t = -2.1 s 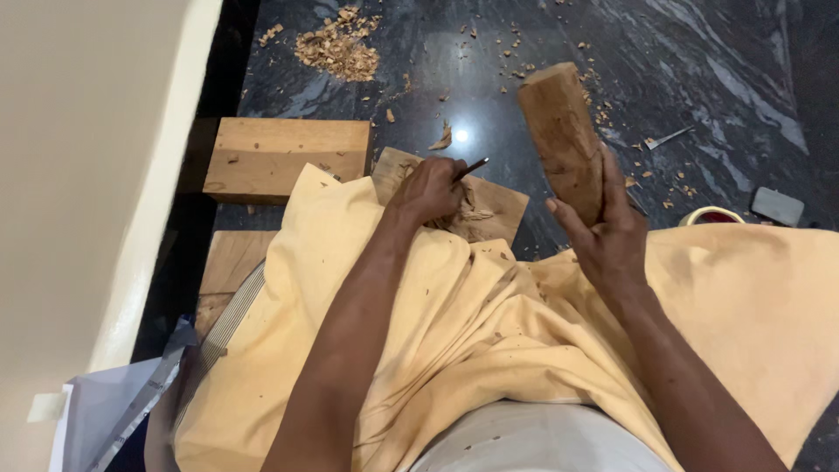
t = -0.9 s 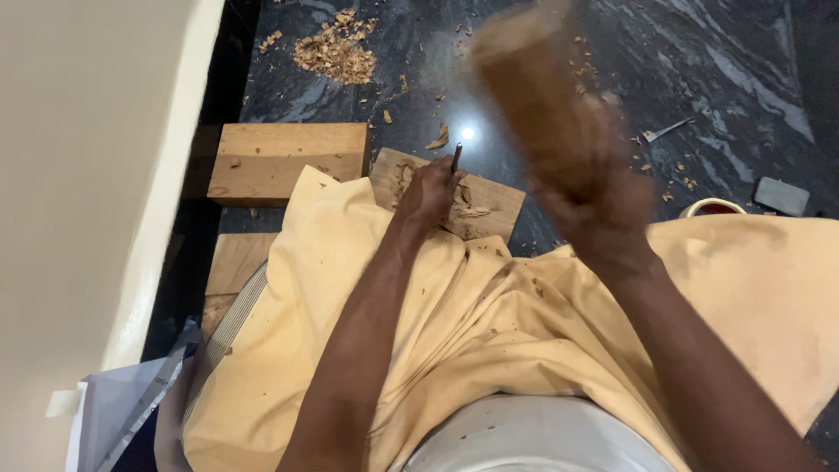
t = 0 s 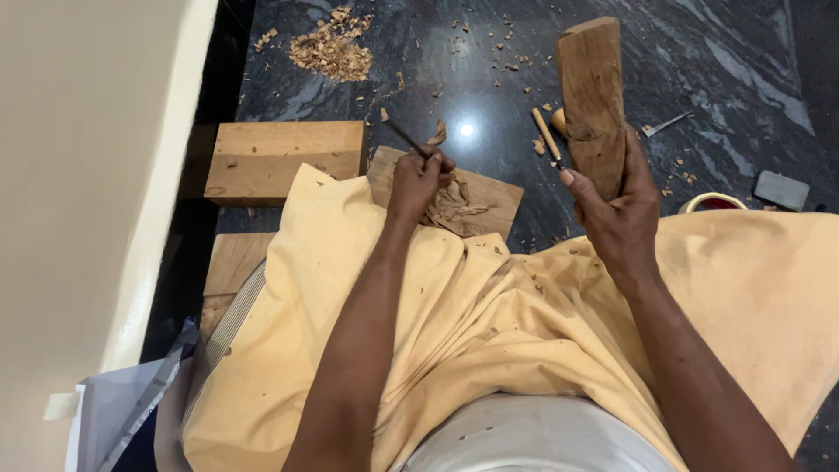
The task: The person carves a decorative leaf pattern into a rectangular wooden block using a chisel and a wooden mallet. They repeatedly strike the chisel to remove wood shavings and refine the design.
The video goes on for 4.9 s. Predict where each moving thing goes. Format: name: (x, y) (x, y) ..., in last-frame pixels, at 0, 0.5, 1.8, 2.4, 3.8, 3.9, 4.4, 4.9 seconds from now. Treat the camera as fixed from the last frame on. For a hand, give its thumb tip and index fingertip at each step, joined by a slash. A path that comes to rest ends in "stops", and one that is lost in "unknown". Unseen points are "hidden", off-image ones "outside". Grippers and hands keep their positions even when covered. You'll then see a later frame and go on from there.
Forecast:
wooden block mallet: (594, 111) (590, 112) (538, 113) (555, 151) (573, 138) (572, 139) stops
thin dark metal chisel: (417, 147) (419, 145) (455, 168) (403, 155) (413, 160) (412, 162) (419, 162) (422, 163)
left hand: (436, 155)/(446, 160) (441, 163)/(452, 162) (461, 170)/(458, 179) (434, 157)/(435, 156) (442, 149)/(447, 154) (442, 158)/(443, 162) (451, 160)/(446, 168) (454, 160)/(448, 169)
right hand: (565, 173)/(611, 117) (564, 175)/(611, 120) (532, 190)/(601, 109) (549, 204)/(589, 143) (563, 194)/(599, 146) (562, 195)/(599, 147) (560, 192)/(594, 141) (557, 193)/(598, 139)

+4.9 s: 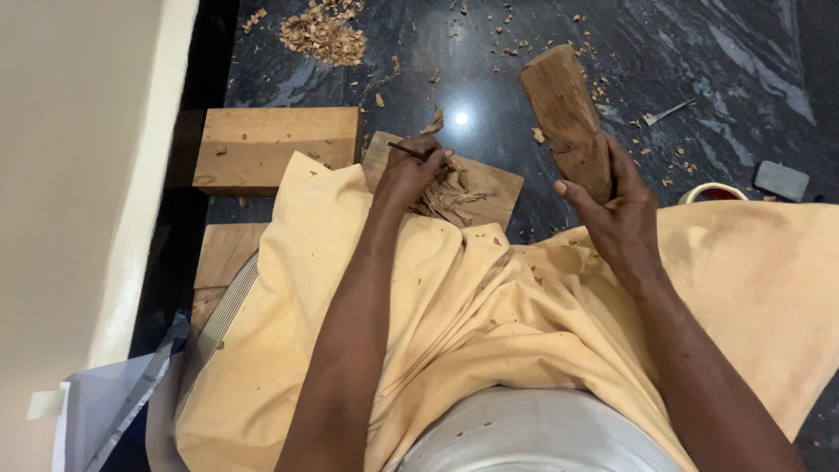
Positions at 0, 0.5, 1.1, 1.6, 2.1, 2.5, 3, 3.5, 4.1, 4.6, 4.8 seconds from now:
wooden block mallet: (569, 125) (461, 132) (554, 145) (544, 124) (530, 72) (605, 90) (612, 85) (537, 59) (640, 103) (555, 151) (562, 168)
thin dark metal chisel: (418, 155) (415, 157) (411, 160) (421, 153) (445, 162) (407, 155) (413, 154) (444, 150) (380, 152) (374, 134) (386, 143)
left hand: (450, 151)/(444, 161) (456, 155)/(453, 157) (446, 151)/(447, 157) (448, 150)/(450, 155) (458, 161)/(469, 165) (438, 153)/(443, 154) (442, 156)/(448, 159) (455, 152)/(459, 157) (402, 128)/(428, 150) (403, 139)/(395, 132) (405, 147)/(386, 122)
right hand: (558, 186)/(599, 130) (510, 181)/(500, 113) (553, 203)/(590, 143) (545, 189)/(591, 114) (529, 147)/(569, 61) (585, 162)/(628, 103) (583, 158)/(636, 90) (520, 138)/(526, 62) (597, 169)/(615, 159) (538, 198)/(558, 156) (476, 220)/(468, 193)

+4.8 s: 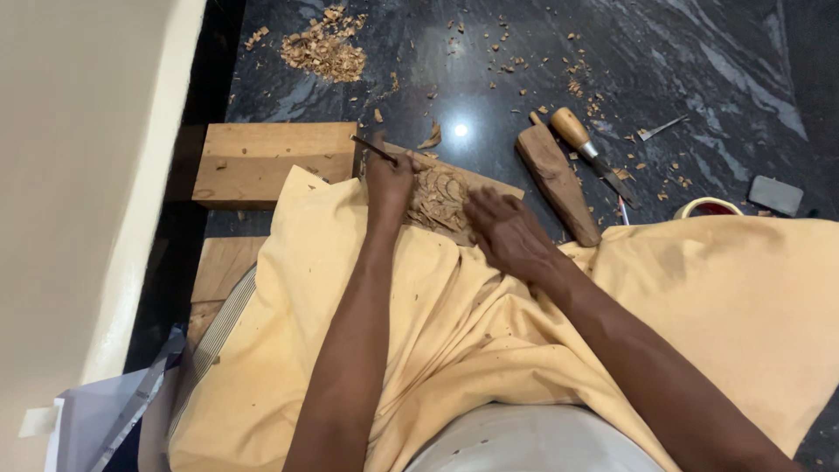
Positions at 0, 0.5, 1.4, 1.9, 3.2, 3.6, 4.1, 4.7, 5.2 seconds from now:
wooden block mallet: (557, 181) (552, 175) (619, 77) (633, 42) (550, 43) (462, 107) (636, 98) (620, 101) (654, 100)
thin dark metal chisel: (384, 155) (398, 151) (438, 150) (421, 156) (435, 153) (443, 170) (420, 160) (415, 155) (423, 142)
left hand: (403, 159)/(384, 134) (424, 146)/(400, 113) (444, 159)/(436, 128) (439, 162)/(435, 131) (444, 164)/(444, 136) (447, 166)/(446, 143) (441, 162)/(441, 130) (436, 161)/(436, 128) (439, 152)/(448, 156)
right hand: (473, 232)/(465, 204) (555, 220)/(577, 189) (583, 146)/(633, 99) (589, 57)/(633, 37) (521, 80)/(518, 27) (529, 135)/(505, 79) (581, 172)/(636, 118) (569, 173)/(616, 125) (594, 175)/(649, 116)

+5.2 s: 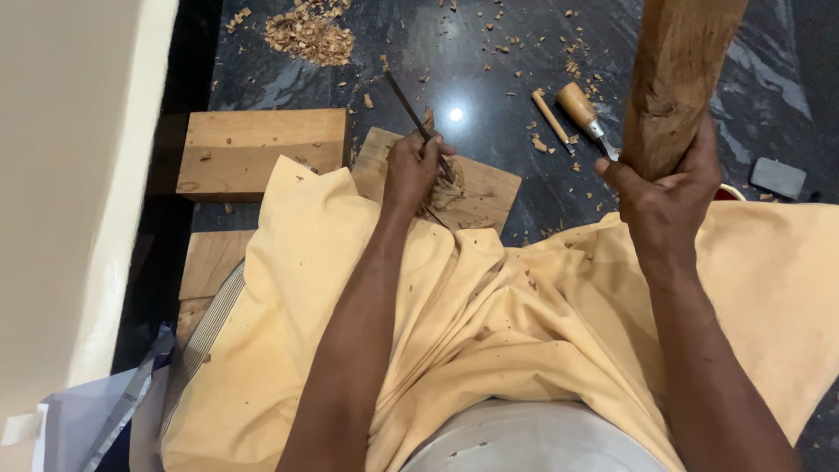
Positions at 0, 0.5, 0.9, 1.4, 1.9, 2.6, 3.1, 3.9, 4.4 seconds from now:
wooden block mallet: (674, 81) (681, 86) (689, 89) (580, 76) (496, 66) (652, 92) (642, 96) (535, 135) (646, 101)
thin dark metal chisel: (419, 126) (418, 127) (430, 127) (439, 120) (482, 145) (416, 133) (434, 129) (487, 162) (410, 134)
left hand: (437, 137)/(446, 141) (442, 140)/(448, 148) (447, 142)/(452, 149) (451, 143)/(457, 158) (471, 161)/(468, 161) (443, 147)/(449, 153) (454, 148)/(453, 155) (489, 174)/(486, 164) (430, 144)/(432, 139)
right hand: (603, 164)/(665, 99) (611, 160)/(666, 107) (617, 153)/(690, 92) (600, 37)/outside (567, 104)/(558, 48) (608, 167)/(655, 119) (599, 166)/(648, 113) (570, 183)/(571, 123) (596, 180)/(639, 134)

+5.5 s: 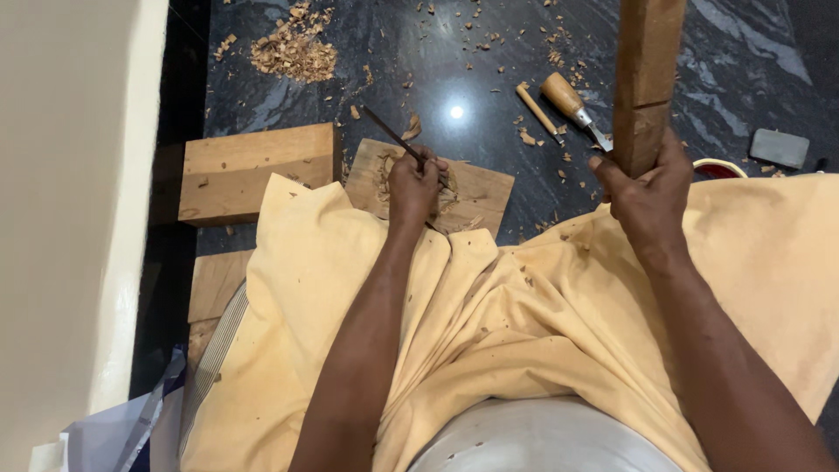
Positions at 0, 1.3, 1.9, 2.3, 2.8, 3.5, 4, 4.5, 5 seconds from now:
wooden block mallet: (645, 81) (627, 83) (620, 86) (626, 82) (459, 71) (600, 116) (599, 122) (622, 111) (630, 103)
thin dark metal chisel: (406, 148) (420, 142) (406, 142) (421, 142) (438, 150) (402, 133) (462, 107) (476, 115) (479, 112)
left hand: (431, 161)/(437, 161) (439, 161)/(440, 163) (433, 156)/(436, 159) (444, 163)/(442, 165) (454, 166)/(449, 167) (422, 137)/(430, 132) (456, 148)/(465, 146) (474, 150)/(472, 157) (476, 148)/(472, 154)
right hand: (595, 157)/(623, 134) (589, 155)/(619, 131) (588, 155)/(621, 127) (589, 141)/(633, 120) (527, 118)/(531, 74) (578, 190)/(601, 162) (571, 190)/(590, 170) (577, 185)/(597, 172) (583, 178)/(600, 169)

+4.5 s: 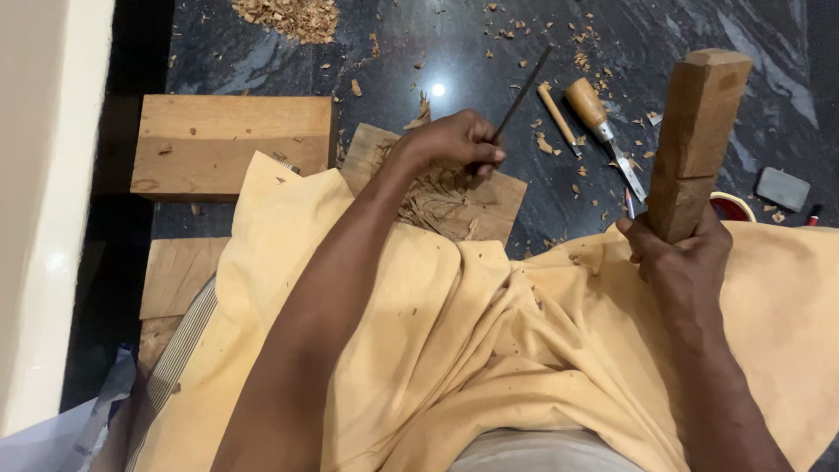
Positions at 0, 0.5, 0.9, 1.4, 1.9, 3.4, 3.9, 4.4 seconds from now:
wooden block mallet: (692, 151) (704, 145) (618, 110) (685, 86) (683, 110) (688, 95) (618, 105) (713, 99)
thin dark metal chisel: (507, 118) (513, 116) (520, 127) (524, 131) (485, 70) (514, 132) (517, 136) (508, 118)
left hand: (498, 157)/(494, 164) (503, 156)/(495, 161) (502, 162)/(495, 169) (502, 164)/(489, 174) (467, 112)/(473, 121) (503, 141)/(511, 135) (506, 147)/(511, 144) (499, 139)/(505, 128)
right hand: (623, 222)/(647, 213) (630, 216)/(651, 209) (635, 185)/(666, 128) (631, 178)/(678, 120) (633, 187)/(672, 137) (639, 168)/(667, 127) (605, 176)/(644, 108) (639, 169)/(675, 150)

